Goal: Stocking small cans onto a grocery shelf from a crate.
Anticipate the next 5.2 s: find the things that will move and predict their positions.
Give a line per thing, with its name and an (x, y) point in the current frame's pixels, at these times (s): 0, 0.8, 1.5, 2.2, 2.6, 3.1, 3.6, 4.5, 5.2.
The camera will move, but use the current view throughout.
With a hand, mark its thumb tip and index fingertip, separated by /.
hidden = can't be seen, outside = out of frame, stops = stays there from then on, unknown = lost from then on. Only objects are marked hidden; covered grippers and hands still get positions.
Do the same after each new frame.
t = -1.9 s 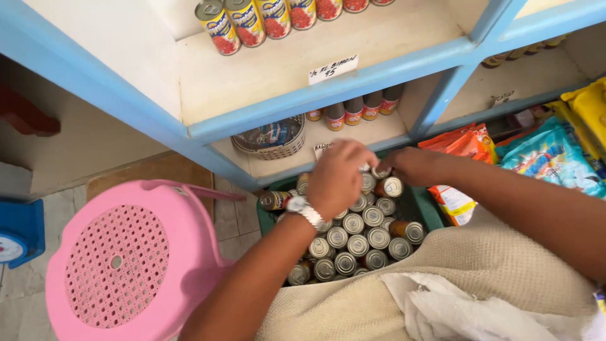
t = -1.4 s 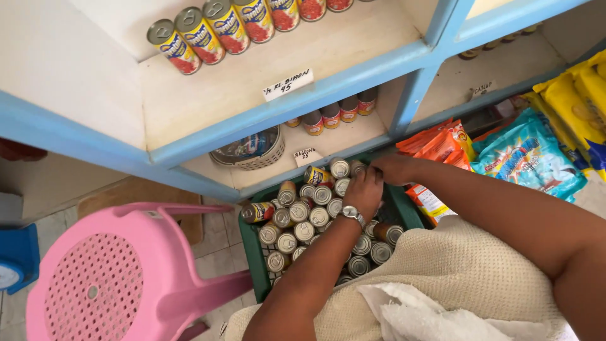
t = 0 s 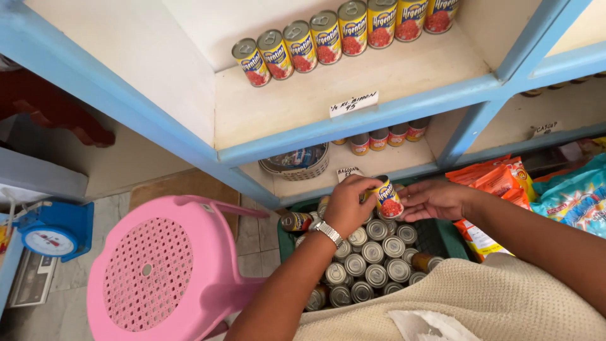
small yellow Argentina can: (388, 199) (372, 183) (306, 166) (232, 119) (229, 103) (227, 97) (226, 94) (225, 82) (224, 79)
left hand: (376, 197)/(381, 184) (360, 173)/(360, 162) (285, 165)/(287, 153) (210, 126)/(210, 111) (212, 122)/(210, 98) (222, 122)/(215, 97) (222, 122)/(216, 89) (230, 99)/(217, 73) (232, 97)/(216, 73)
right hand: (404, 200)/(394, 200) (390, 196)/(382, 193) (335, 187)/(320, 175) (253, 148)/(246, 125) (250, 124)/(244, 100) (245, 120)/(245, 99) (252, 114)/(245, 112) (249, 128)/(236, 108) (243, 131)/(235, 114)

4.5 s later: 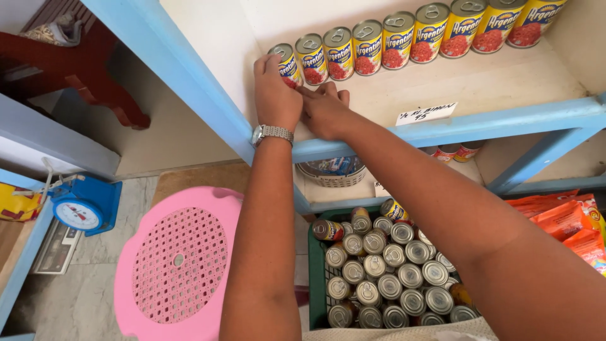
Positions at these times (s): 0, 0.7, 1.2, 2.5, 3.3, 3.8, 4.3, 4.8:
left hand: (289, 84)/(281, 54) (290, 81)/(279, 53) (292, 82)/(279, 53) (403, 239)/(421, 229) (439, 244)/(431, 214) (433, 236)/(430, 218) (412, 219)/(403, 210) (403, 212)/(398, 204)
right hand: (302, 117)/(291, 94) (297, 119)/(289, 101) (297, 119)/(289, 98) (454, 215)/(438, 214) (433, 229)/(431, 232) (442, 232)/(431, 232) (432, 215)/(428, 222) (426, 216)/(419, 215)

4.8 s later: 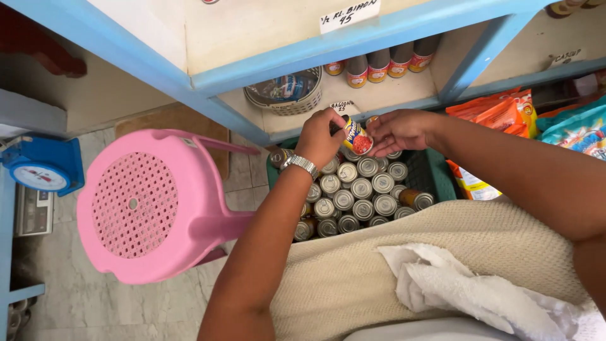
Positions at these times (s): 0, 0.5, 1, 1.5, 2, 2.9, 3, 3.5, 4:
small yellow Argentina can: (356, 135) (351, 141) (342, 130) (317, 116) (233, 30) (217, 4) (214, 5) outside outside
left hand: (346, 132)/(340, 125) (339, 139)/(333, 134) (332, 134)/(325, 125) (305, 123)/(298, 108) (205, 40)/(195, 21) outside outside outside outside
right hand: (373, 134)/(368, 135) (366, 137)/(364, 137) (366, 133)/(360, 130) (343, 129)/(341, 121) (272, 53)/(263, 36) (227, 28)/(220, 14) (228, 29)/(218, 12) (228, 38)/(209, 5) (230, 47)/(204, 14)

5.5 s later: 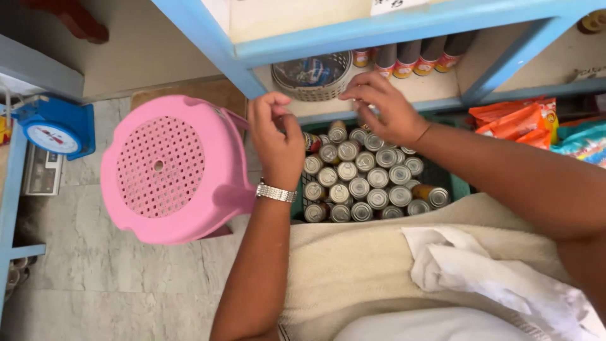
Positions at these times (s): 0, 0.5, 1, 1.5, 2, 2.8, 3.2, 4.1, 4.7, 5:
small yellow Argentina can: hidden hidden hidden hidden (426, 106) (422, 89) (427, 79) (429, 88) (429, 78) (394, 41)
left hand: (286, 118)/(286, 105) (375, 115)/(387, 102) (408, 122)/(413, 119) (426, 128)/(429, 96) (422, 119)/(426, 94) (406, 83)/(402, 78) (414, 70)/(413, 66) (426, 78)/(428, 75) (424, 66)/(430, 61) (393, 30)/(393, 18)
right hand: (360, 99)/(345, 91) (404, 109)/(396, 100) (433, 114)/(427, 108) (432, 111)/(427, 107) (435, 108)/(423, 102) (440, 89)/(431, 92) (442, 87)/(435, 85) (441, 102)/(434, 95) (442, 99)/(427, 91) (409, 75)/(393, 66)

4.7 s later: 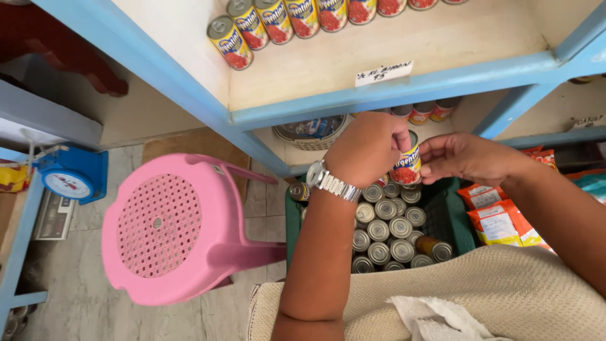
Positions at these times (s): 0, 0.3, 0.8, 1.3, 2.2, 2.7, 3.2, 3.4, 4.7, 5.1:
small yellow Argentina can: (406, 159) (364, 136) (264, 60) (260, 48) (255, 44) stops
left hand: (398, 150)/(403, 147) (357, 133)/(355, 123) (233, 63)/(234, 48) (240, 71)/(235, 37) (253, 80)/(232, 29) (254, 86)/(230, 23) (257, 86)/(231, 23) (259, 84)/(225, 28) (362, 203)/(380, 202) (357, 199)/(372, 192)
right hand: (425, 172)/(410, 162) (385, 157)/(371, 146) (277, 87)/(274, 67) (276, 67)/(272, 45) (277, 63)/(274, 49) (275, 67)/(263, 51) (279, 69)/(262, 52) (280, 67)/(265, 51) (406, 184)/(400, 178) (404, 198)/(393, 190)

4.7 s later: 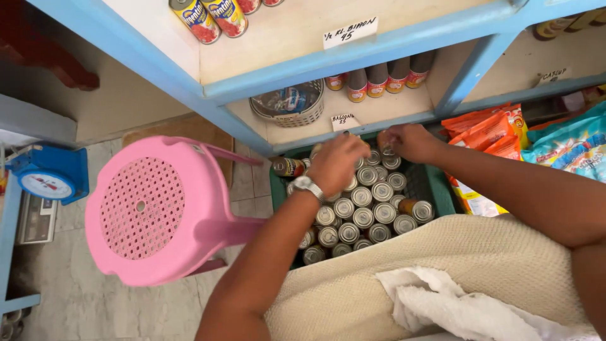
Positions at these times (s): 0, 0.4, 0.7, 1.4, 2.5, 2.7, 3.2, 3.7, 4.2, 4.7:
small yellow Argentina can: hidden hidden hidden (364, 162) (361, 158) (361, 157) (363, 150) (364, 134) (361, 125) (301, 83)
left hand: (350, 162)/(367, 157) (345, 162)/(359, 154) (344, 166)/(360, 160) (369, 174)/(370, 154) (360, 148)/(349, 147) (356, 146)/(346, 141) (358, 164)/(368, 138) (366, 132)/(359, 116) (350, 121)/(345, 111) (281, 85)/(275, 59)
right hand: (390, 145)/(384, 140) (389, 160)/(379, 155) (383, 156)/(375, 156) (377, 165)/(371, 166) (374, 156)/(363, 154) (377, 153)/(367, 149) (375, 146)/(369, 140) (382, 142)/(368, 137) (384, 125)/(367, 122) (335, 100)/(315, 82)

